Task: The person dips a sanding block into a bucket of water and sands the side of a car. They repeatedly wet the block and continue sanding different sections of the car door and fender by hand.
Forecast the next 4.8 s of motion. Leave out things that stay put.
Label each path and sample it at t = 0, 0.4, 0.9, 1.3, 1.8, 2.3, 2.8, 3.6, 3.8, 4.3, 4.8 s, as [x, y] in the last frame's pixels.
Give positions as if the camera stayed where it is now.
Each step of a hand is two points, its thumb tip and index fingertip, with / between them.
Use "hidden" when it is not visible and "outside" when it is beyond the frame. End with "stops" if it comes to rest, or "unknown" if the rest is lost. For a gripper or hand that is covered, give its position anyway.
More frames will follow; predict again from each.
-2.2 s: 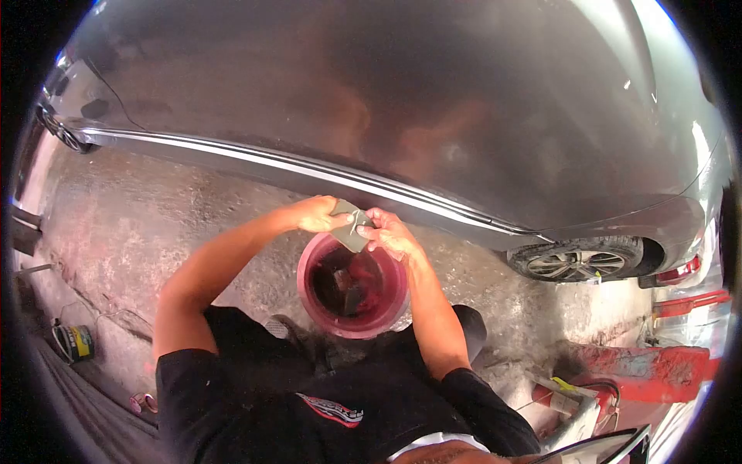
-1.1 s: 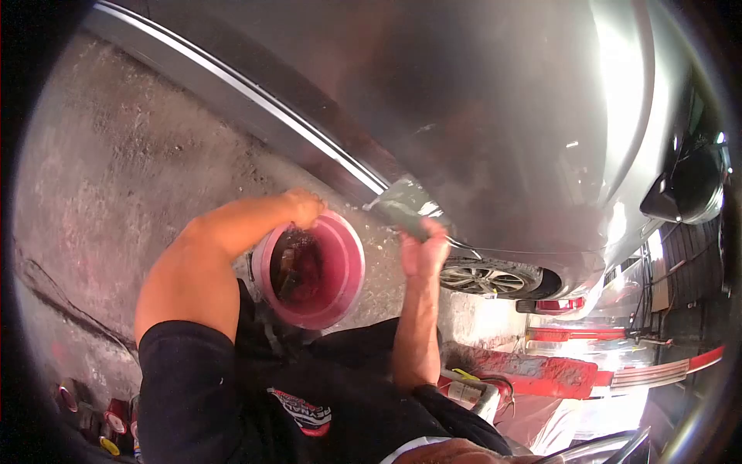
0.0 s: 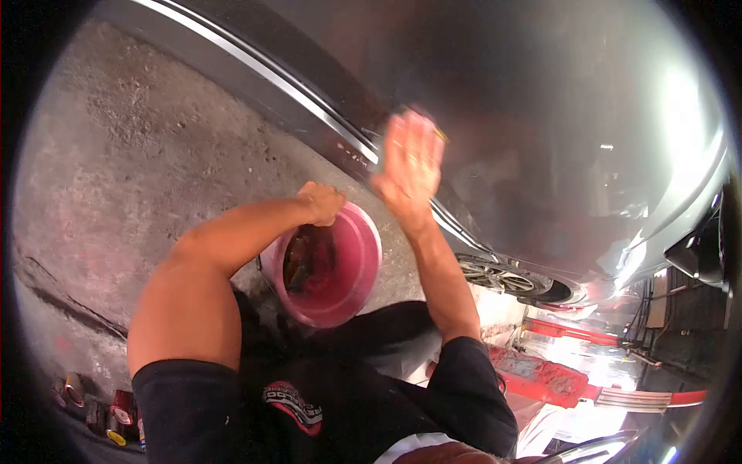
grey-green sandpaper block: [415, 137] [428, 179] [419, 147] [429, 165] [391, 122] [475, 193] [472, 184] [450, 144] [456, 154] [401, 78] [462, 25]
right hand: [389, 163]/[401, 123] [406, 184]/[416, 145] [398, 173]/[410, 128] [406, 179]/[412, 137] [374, 142]/[383, 95] [447, 187]/[490, 179] [434, 163]/[478, 150] [417, 146]/[462, 115] [417, 151]/[463, 126] [381, 97]/[423, 54] [433, 37]/outside

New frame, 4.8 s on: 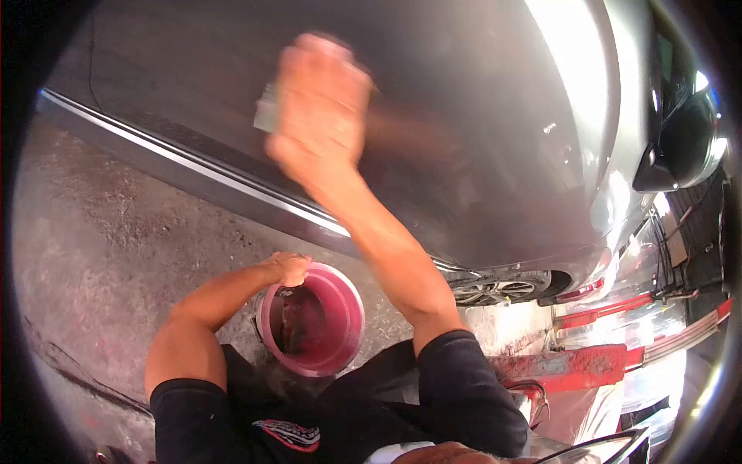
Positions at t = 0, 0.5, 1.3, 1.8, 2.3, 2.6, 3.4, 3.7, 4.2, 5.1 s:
grey-green sandpaper block: [304, 99] [476, 244] [312, 307] [290, 289] [255, 257] outside hidden hidden [441, 18] outside
pink plastic bucket: [311, 319] [310, 327] [315, 324] [305, 334] [306, 327] [310, 325] [306, 320] stops
left hand: [303, 271]/[301, 262] [345, 296]/[341, 277] [315, 320]/[312, 299] [297, 325]/[299, 311] [250, 262]/[241, 231] outside unknown
right hand: [295, 115]/[310, 63] [460, 238]/[491, 229] [345, 300]/[353, 275] [334, 306]/[337, 292] [334, 304]/[342, 295] [333, 299]/[341, 293] [330, 294]/[337, 285] [331, 295]/[338, 288] [331, 293]/[337, 284] [328, 289]/[337, 282]

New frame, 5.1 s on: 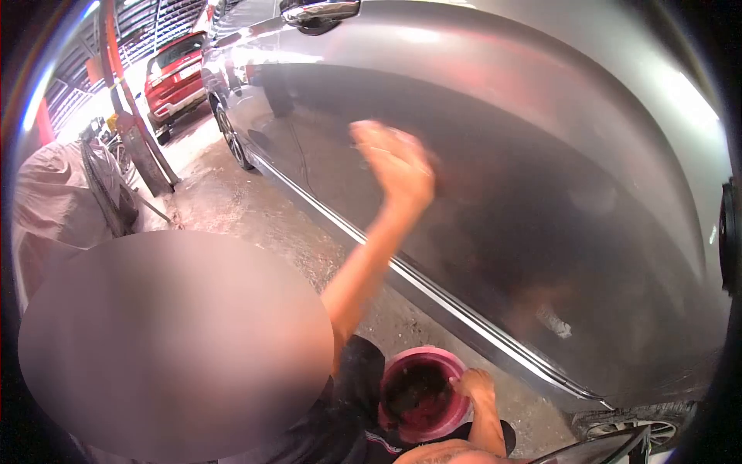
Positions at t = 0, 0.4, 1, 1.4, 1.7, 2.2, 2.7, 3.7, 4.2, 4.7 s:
grey-green sandpaper block: [391, 147] [431, 145] [419, 151] [369, 118] [374, 117] [439, 154] [427, 195] [401, 187] [406, 182] [414, 204]
left hand: [384, 131]/[350, 126] [424, 141]/[392, 108] [421, 148]/[387, 115] [392, 120]/[360, 101] [397, 123]/[363, 101] [438, 140]/[401, 108] [440, 192]/[409, 157] [423, 193]/[390, 169] [428, 189]/[394, 167] [426, 198]/[393, 175]
right hand: [451, 376]/[466, 376] [449, 377]/[464, 374] [448, 360]/[459, 352] [444, 356]/[456, 352] [439, 355]/[449, 352] [437, 358]/[456, 347] [439, 357]/[453, 351] [435, 350]/[452, 351] stops

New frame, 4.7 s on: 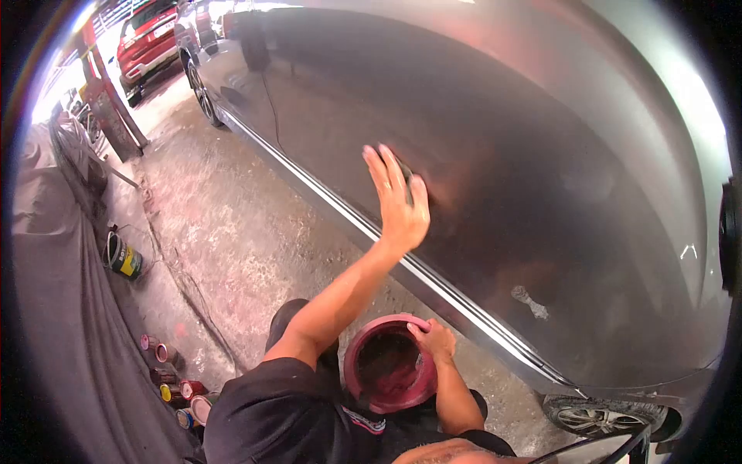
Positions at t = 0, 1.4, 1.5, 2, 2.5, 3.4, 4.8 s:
grey-green sandpaper block: [399, 172] [411, 143] [336, 115] [469, 184] [362, 143] [370, 184] [372, 194]
left hand: [413, 166]/[377, 137] [432, 167]/[408, 120] [368, 113]/[334, 98] [467, 174]/[441, 121] [378, 145]/[348, 122] [381, 176]/[356, 163] [394, 197]/[361, 184]

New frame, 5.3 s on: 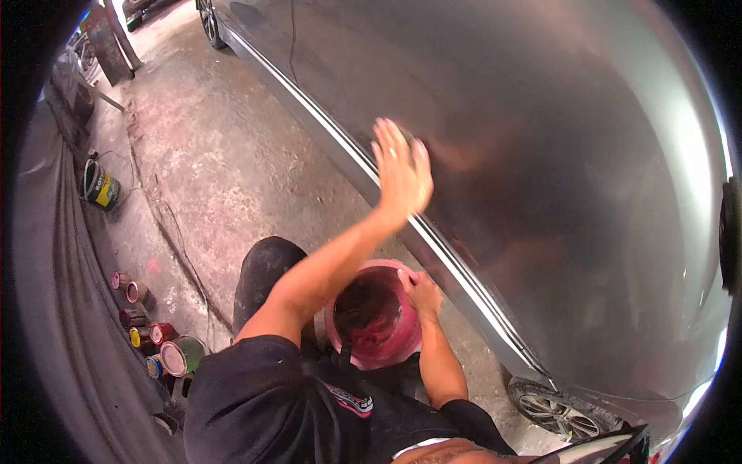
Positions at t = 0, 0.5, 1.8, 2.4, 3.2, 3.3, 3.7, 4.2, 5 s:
grey-green sandpaper block: [401, 144] [418, 167] [407, 157] [420, 202] [362, 255] [369, 245] [352, 294] [345, 289] [455, 223]
pink plastic bucket: [376, 314] [375, 314] [375, 312] [380, 314] [368, 316] [364, 304] [355, 301] [335, 306] [334, 299]
left hand: [428, 153]/[396, 128] [430, 161]/[398, 134] [421, 153]/[390, 128] [423, 196]/[406, 185] [360, 244]/[358, 233] [367, 238]/[361, 224] [357, 290]/[354, 287] [358, 296]/[357, 293] [483, 231]/[453, 196]
right hand: [401, 271]/[414, 277] [402, 269]/[415, 275] [402, 270]/[415, 273] [406, 272]/[419, 273] [384, 270]/[391, 266] [388, 265]/[396, 266] [385, 268]/[401, 285] [370, 278]/[383, 294] [370, 281]/[379, 282]

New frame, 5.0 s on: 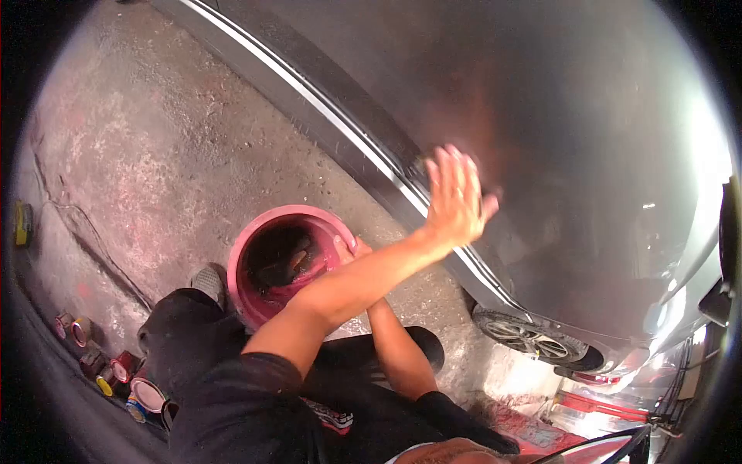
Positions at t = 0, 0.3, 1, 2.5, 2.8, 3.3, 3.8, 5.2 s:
grey-green sandpaper block: [454, 176] [358, 151] [386, 114] [447, 170] [425, 121] [415, 68] [423, 134] [275, 7]
left hand: [486, 185]/[455, 143] [359, 153]/[348, 124] [401, 96]/[384, 96] [467, 174]/[432, 132] [457, 134]/[410, 87] [456, 102]/[411, 53] [449, 143]/[414, 96] [292, 7]/outside
right hand: [334, 241]/[340, 237] [335, 234]/[346, 238] [335, 235]/[346, 237] [331, 237]/[342, 231] [335, 239]/[343, 230] [335, 234]/[345, 221] [333, 238]/[346, 221] [334, 226]/[348, 220]

